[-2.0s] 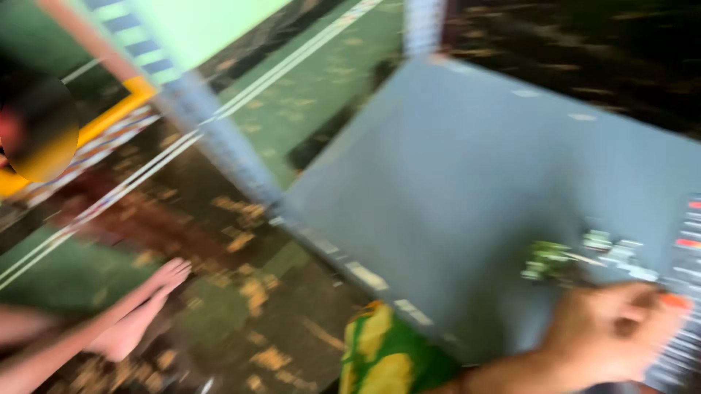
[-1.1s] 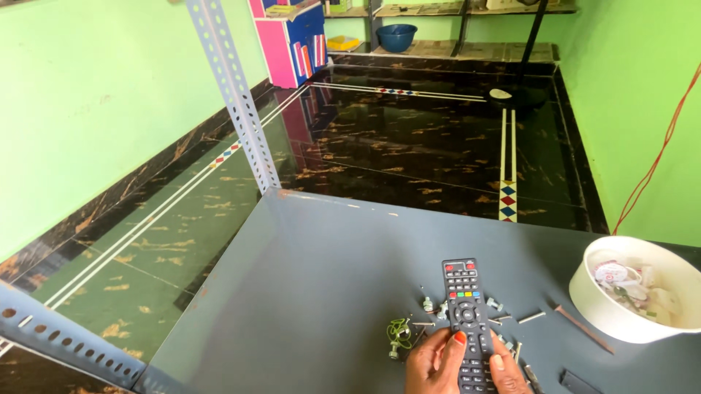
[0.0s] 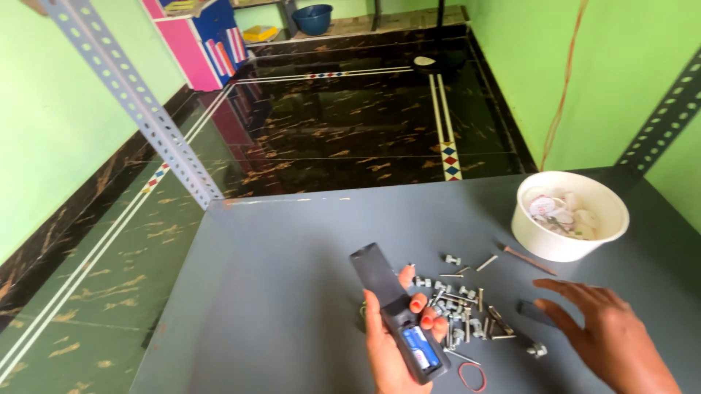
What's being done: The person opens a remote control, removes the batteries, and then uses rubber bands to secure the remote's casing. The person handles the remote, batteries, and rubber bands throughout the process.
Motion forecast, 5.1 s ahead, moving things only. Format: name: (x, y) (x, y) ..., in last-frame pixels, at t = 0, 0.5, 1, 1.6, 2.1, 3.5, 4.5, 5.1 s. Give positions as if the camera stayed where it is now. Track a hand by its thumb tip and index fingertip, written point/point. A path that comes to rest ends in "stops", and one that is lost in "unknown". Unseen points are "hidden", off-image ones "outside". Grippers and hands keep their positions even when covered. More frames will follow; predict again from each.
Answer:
black remote control: (399, 313) (378, 311) (383, 294) (384, 289) (392, 292) (412, 294) stops
black battery cover: (537, 313) (533, 310) (517, 286) (498, 299) (501, 304) (443, 314) (434, 324) (442, 321)
left hand: (365, 294)/(410, 272) (371, 295)/(377, 288) (389, 291)/(364, 271) (411, 298)/(384, 270) (394, 293)/(391, 273) (392, 297)/(404, 269) (392, 297)/(394, 266) (402, 297)/(394, 269)
right hand: (533, 310)/(535, 285) (529, 319)/(536, 303) (526, 299)/(526, 285) (513, 310)/(506, 292) (504, 310)/(506, 297) (468, 336)/(459, 322) (444, 358)/(438, 308) (449, 341)/(447, 309)

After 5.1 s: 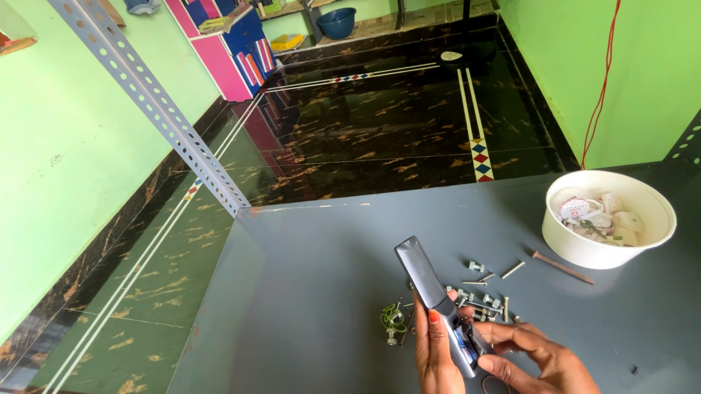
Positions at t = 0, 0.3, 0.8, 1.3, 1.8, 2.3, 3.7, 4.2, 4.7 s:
black remote control: (441, 306) (439, 308) (441, 308) (446, 310) (443, 308) (440, 309) (433, 315) (427, 318) (427, 320)
black battery cover: (475, 338) (492, 338) (480, 341) (478, 354) (468, 349) (460, 348) hidden hidden hidden
left hand: (430, 313)/(422, 282) (430, 317)/(424, 282) (432, 316)/(429, 282) (428, 313)/(442, 285) (425, 313)/(446, 288) (427, 315)/(433, 286) (417, 309)/(433, 295) (410, 309)/(428, 305) (409, 311)/(428, 307)
right hand: (484, 360)/(481, 325) (493, 364)/(489, 328) (492, 355)/(483, 338) (494, 365)/(482, 348) (485, 367)/(477, 327) (484, 373)/(460, 326) (471, 347)/(451, 337) (467, 349)/(448, 343) (461, 352)/(444, 344)

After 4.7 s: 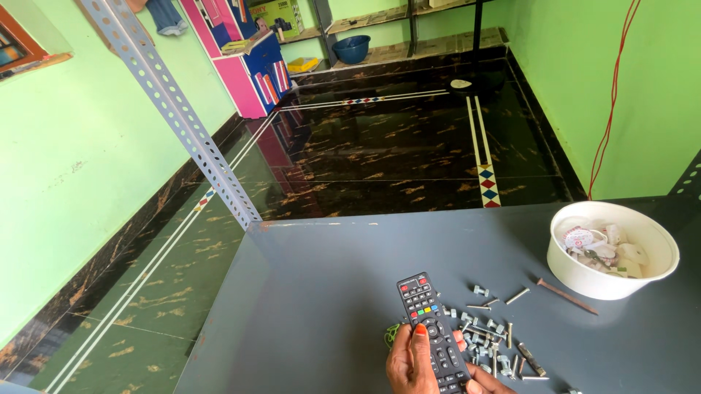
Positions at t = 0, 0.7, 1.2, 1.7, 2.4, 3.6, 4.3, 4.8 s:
black remote control: (434, 336) (446, 340) (456, 362) (458, 375) stops
left hand: (418, 326)/(436, 323) (431, 330)/(446, 327) (443, 353)/(453, 341) (442, 357)/(453, 354) (437, 351)/(442, 336) (441, 359)/(450, 344) (443, 361)/(449, 349) (443, 361)/(451, 352)
right hand: (467, 372)/(449, 363) (466, 357)/(464, 344) (474, 375)/(460, 376) (479, 392)/(463, 389) (479, 388)/(463, 388) stops

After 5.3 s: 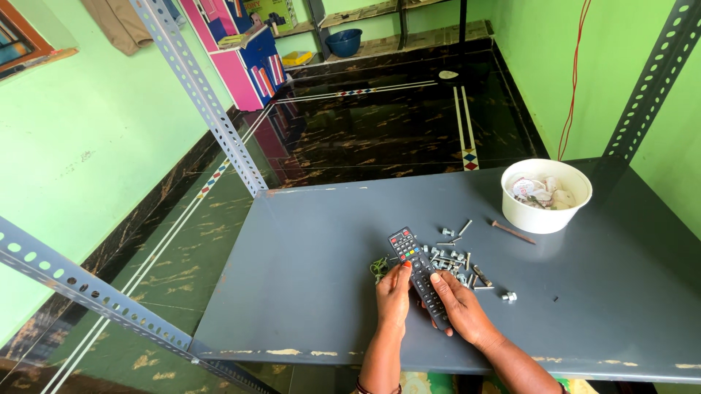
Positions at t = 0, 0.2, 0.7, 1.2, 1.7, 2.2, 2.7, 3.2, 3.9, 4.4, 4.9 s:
black remote control: (421, 278) (422, 277) (423, 276) (424, 275) (424, 274) (428, 271) (432, 268) (439, 263) (432, 267) (427, 266) (422, 266)
left hand: (407, 265)/(415, 261) (405, 265)/(414, 257) (414, 271)/(422, 258) (412, 271)/(425, 258) (413, 271)/(428, 258) (415, 274)/(426, 256) (427, 276)/(439, 274) (432, 274)/(444, 279) (430, 277)/(440, 281) (423, 270)/(431, 267) (416, 270)/(426, 263)
right hand: (437, 275)/(426, 284) (438, 273)/(427, 282) (442, 272)/(428, 280) (444, 271)/(428, 278) (431, 282)/(427, 274) (430, 285)/(430, 274) (434, 282)/(434, 269) (440, 273)/(438, 262) (449, 268)/(437, 261) stops

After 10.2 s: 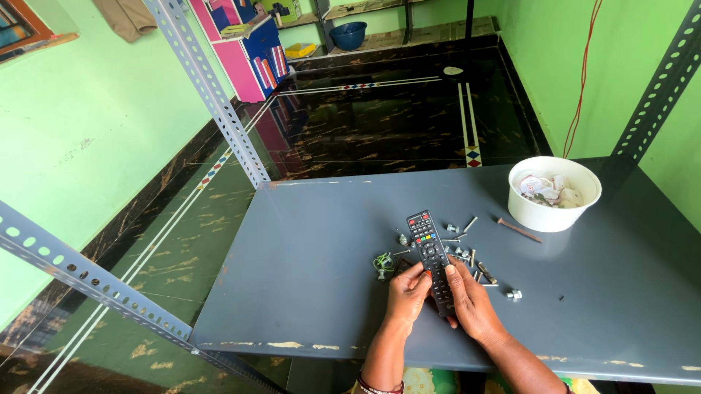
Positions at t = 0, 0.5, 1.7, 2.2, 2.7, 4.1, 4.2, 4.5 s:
black remote control: (433, 263) (437, 261) (437, 258) (440, 260) (414, 250) (287, 278) stops
left hand: (433, 271)/(438, 259) (433, 271)/(440, 258) (437, 268)/(441, 256) (439, 271)/(443, 256) (414, 262)/(415, 250) (406, 302)/(373, 263) (416, 308)/(369, 261) (420, 307)/(369, 259)
right hand: (452, 268)/(441, 257) (457, 264)/(444, 254) (457, 264)/(444, 252) (457, 265)/(442, 258) (461, 263)/(443, 256) (468, 262)/(461, 251) (488, 260)/(483, 247) (521, 294)/(526, 264)

